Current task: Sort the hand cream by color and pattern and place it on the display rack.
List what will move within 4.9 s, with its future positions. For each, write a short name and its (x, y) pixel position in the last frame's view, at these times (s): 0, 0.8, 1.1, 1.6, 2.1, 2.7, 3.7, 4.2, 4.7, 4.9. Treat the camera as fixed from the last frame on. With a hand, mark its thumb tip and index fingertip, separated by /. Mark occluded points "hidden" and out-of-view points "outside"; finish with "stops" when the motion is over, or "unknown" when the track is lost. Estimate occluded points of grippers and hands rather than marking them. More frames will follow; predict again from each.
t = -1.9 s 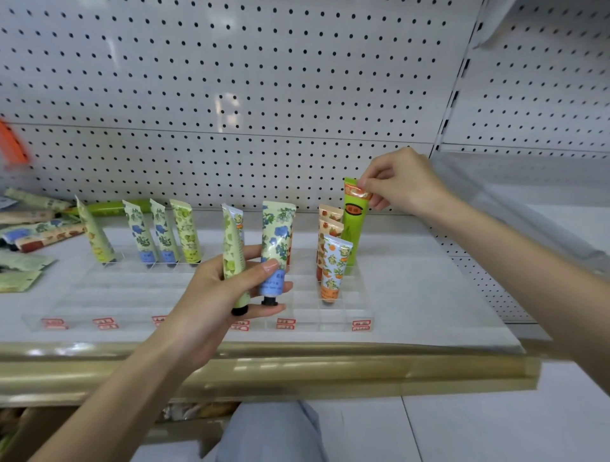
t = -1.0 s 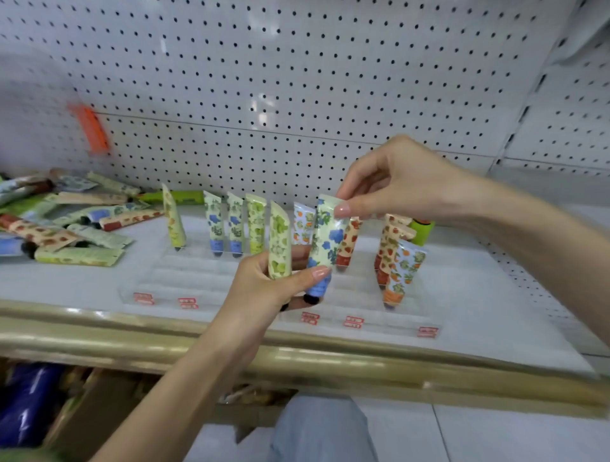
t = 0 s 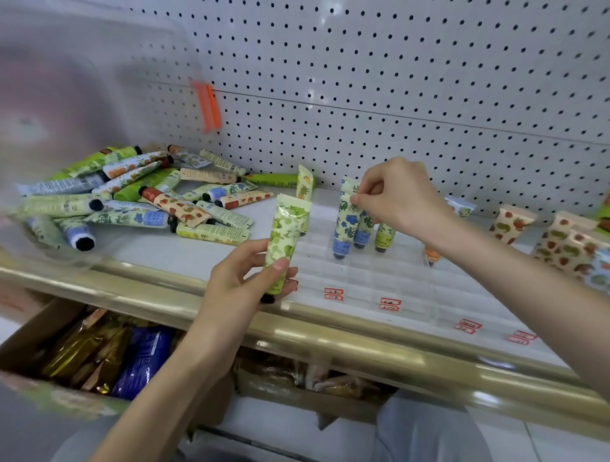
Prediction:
green leaf-pattern hand cream tube: (283, 243) (318, 240) (319, 240) (367, 220) (429, 218) (414, 224) (405, 234) stops
yellow pineapple hand cream tube: (210, 233) (210, 233) (210, 233) (210, 233) (210, 233) (210, 233) (210, 233) (212, 233) (183, 246) (161, 247)
left hand: (286, 260)/(288, 248) (327, 260)/(318, 237) (320, 269)/(315, 246) (362, 259)/(354, 243) (373, 301)/(349, 278) (368, 303)/(347, 278) (204, 252)/(191, 224) (126, 250)/(139, 230) (164, 263)/(159, 220) (151, 259)/(155, 254)
right hand: (354, 194)/(357, 202) (325, 179)/(337, 205) (327, 216)/(336, 222) (382, 196)/(397, 198) (436, 189)/(452, 189) (419, 202)/(435, 204) (241, 181)/(239, 150) (212, 239)/(230, 229) (181, 227)/(196, 240) (134, 201)/(159, 231)

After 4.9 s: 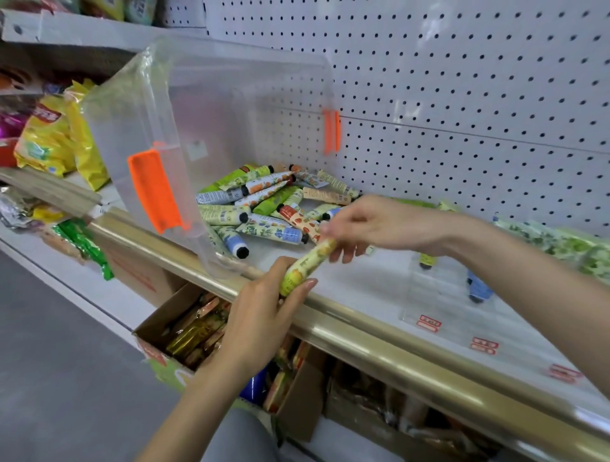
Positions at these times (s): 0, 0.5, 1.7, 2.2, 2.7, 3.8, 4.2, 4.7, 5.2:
yellow pineapple hand cream tube: (307, 266) (271, 252) (276, 250) (244, 265) (253, 254) (246, 225) (248, 223) (253, 223) (252, 218)
strawberry hand cream tube: (301, 222) (307, 227) (307, 247) (272, 259) (278, 254) (277, 246) (278, 246) (286, 265) (282, 234)
blue floral hand cream tube: (271, 231) (271, 231) (271, 231) (297, 245) (332, 209) (264, 267) (265, 265) (265, 267) (255, 268)
pale blue orange-print hand cream tube: hidden hidden hidden (304, 226) (304, 226) (304, 226) (304, 227) (286, 248) (267, 251)
left hand: (316, 281)/(308, 273) (270, 262)/(282, 280) (289, 262)/(300, 248) (273, 281)/(266, 258) (272, 266)/(274, 246) (266, 252)/(276, 241) (269, 249)/(279, 241) (279, 252)/(288, 252) (281, 250)/(289, 243)
right hand: (315, 227)/(317, 254) (305, 235)/(315, 231) (312, 223)/(304, 227) (298, 251)/(294, 240) (338, 216)/(348, 218) (325, 228)/(328, 223) (319, 237)/(337, 243) (296, 261)/(309, 253) (343, 227)/(339, 226)

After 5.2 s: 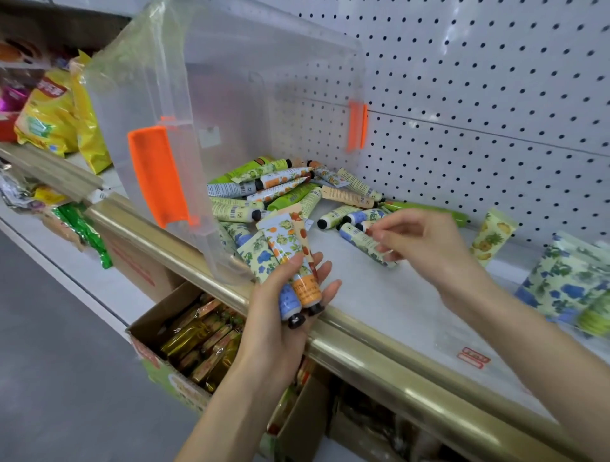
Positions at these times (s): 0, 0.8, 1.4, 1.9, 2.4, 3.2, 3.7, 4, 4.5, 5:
yellow pineapple hand cream tube: (273, 217) (274, 218) (293, 222) (324, 218) (476, 233) (492, 236) (502, 235) (517, 239) outside outside
strawberry hand cream tube: (304, 238) (307, 236) (318, 218) (405, 230) (520, 246) (532, 243) (542, 242) (561, 250) outside outside
blue floral hand cream tube: (270, 275) (275, 273) (291, 280) (315, 278) (439, 304) (466, 310) (474, 309) (485, 315) (587, 359) outside
pale blue orange-print hand cream tube: (291, 260) (298, 262) (317, 270) (349, 275) (494, 317) (517, 322) (524, 320) (534, 329) outside hidden
blue floral hand cream tube: (367, 245) (369, 226) (342, 242) (384, 256) outside outside outside outside hidden hidden
left hand: (305, 258)/(311, 249) (308, 257)/(309, 244) (341, 274)/(328, 247) (367, 293)/(362, 258) (511, 350)/(482, 299) (524, 347)/(508, 293) (535, 347)/(518, 292) (546, 360)/(534, 304) outside outside
right hand: (374, 234)/(371, 234) (371, 210)/(369, 222) (327, 215)/(337, 214) (362, 220)/(371, 214) (593, 250)/(598, 250) outside outside outside outside outside

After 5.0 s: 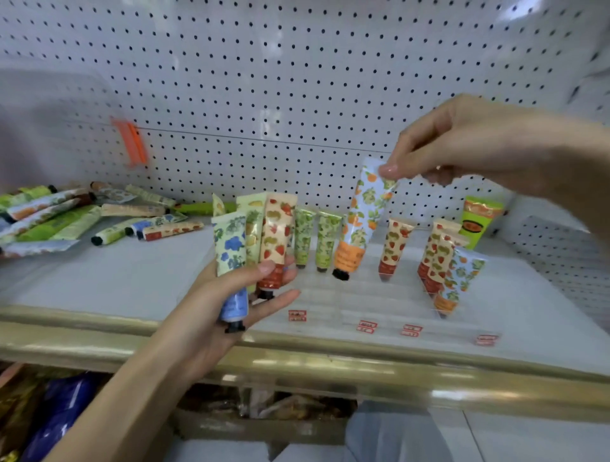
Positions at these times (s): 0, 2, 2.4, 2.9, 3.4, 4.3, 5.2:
yellow pineapple hand cream tube: (252, 229) (296, 250) (318, 249) (346, 258) (346, 254) (350, 259) (386, 262)
strawberry hand cream tube: (276, 243) (315, 260) (338, 262) (408, 235) (437, 240) (419, 250) (414, 255)
blue floral hand cream tube: (232, 269) (271, 291) (291, 290) (304, 285) (299, 280) (301, 284) (329, 285)
pale blue orange-print hand cream tube: (362, 217) (372, 246) (369, 255) stops
left hand: (270, 268)/(278, 244) (314, 300)/(312, 275) (336, 306)/(329, 285) (353, 297)/(336, 271) (335, 271)/(334, 263) (343, 281)/(335, 261) (376, 291)/(360, 262)
right hand: (375, 181)/(387, 183) (381, 219)/(381, 215) (349, 216)/(350, 223) (415, 192)/(423, 195) (442, 210)/(449, 211) (427, 219)/(431, 220) (409, 192)/(408, 206)

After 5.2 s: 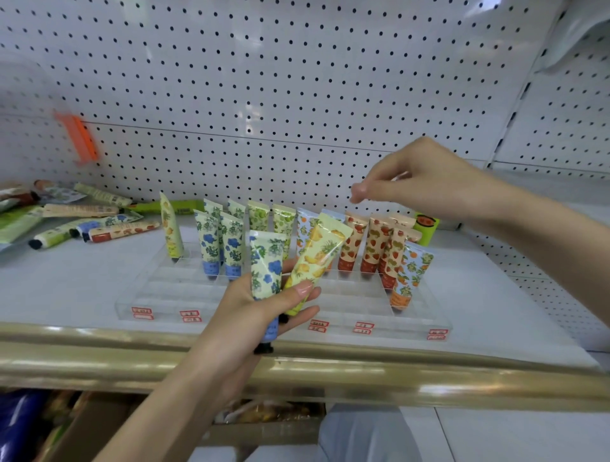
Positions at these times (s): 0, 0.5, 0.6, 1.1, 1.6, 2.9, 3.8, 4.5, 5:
yellow pineapple hand cream tube: (314, 260) (284, 262) (265, 260) (162, 199) (192, 214) (192, 226) stops
blue floral hand cream tube: (266, 286) (233, 291) (213, 292) (79, 306) (73, 280) (134, 260) (197, 252) (194, 257) (194, 257)
left hand: (310, 290)/(303, 261) (272, 296)/(276, 267) (251, 294)/(256, 266) (79, 259)/(100, 284) (51, 248)/(77, 258) (117, 258)/(135, 254) (159, 301)/(155, 262) (163, 302)/(162, 271) (158, 302)/(153, 257)
right hand: (346, 187)/(348, 201) (292, 235)/(310, 247) (271, 232)/(288, 243) (165, 156)/(174, 165) (195, 178)/(203, 180) (122, 186)/(157, 203) (195, 220)/(202, 228) (194, 225)/(194, 233) (185, 229)/(195, 231)

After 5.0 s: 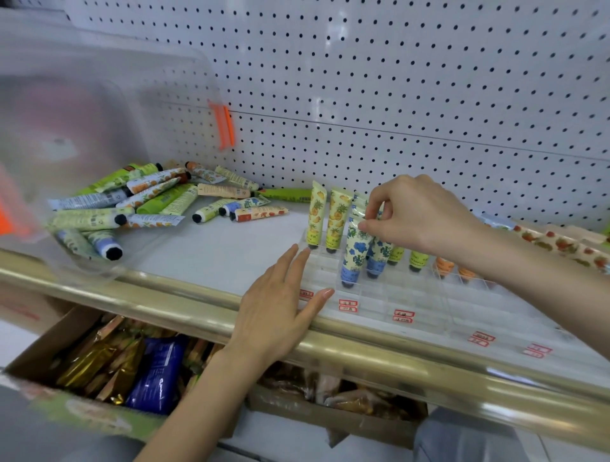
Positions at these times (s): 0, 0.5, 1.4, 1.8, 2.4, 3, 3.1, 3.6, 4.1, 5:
blue floral hand cream tube: (356, 249) (344, 259) stops
strawberry hand cream tube: (259, 212) (259, 212) (235, 216) (215, 242) (124, 277) (101, 306) (115, 297) (128, 284) (140, 293) (152, 284)
blue floral hand cream tube: (104, 243) (104, 243) (104, 243) (104, 243) (104, 243) (124, 242) (133, 250) (122, 278) (106, 299) (118, 293)
pale blue orange-print hand cream tube: (152, 220) (152, 220) (152, 220) (152, 220) (152, 220) (152, 220) (152, 220) (152, 220) (152, 220) (187, 205)
left hand: (330, 288)/(310, 243) (204, 263)/(188, 226) (191, 262)/(157, 226) (183, 258)/(194, 249) (98, 290)/(120, 283) (72, 315)/(104, 313) (83, 298)/(118, 296) (106, 262)/(154, 265) (114, 276)/(138, 274) (122, 263)/(153, 259)
right hand: (356, 221)/(369, 224) (240, 225)/(232, 210) (209, 217)/(214, 213) (198, 249)/(178, 243) (137, 215)/(141, 229) (134, 245)/(133, 243) (140, 264)/(145, 253) (129, 309)/(130, 288) (169, 216)/(175, 221) (194, 169)/(188, 173)

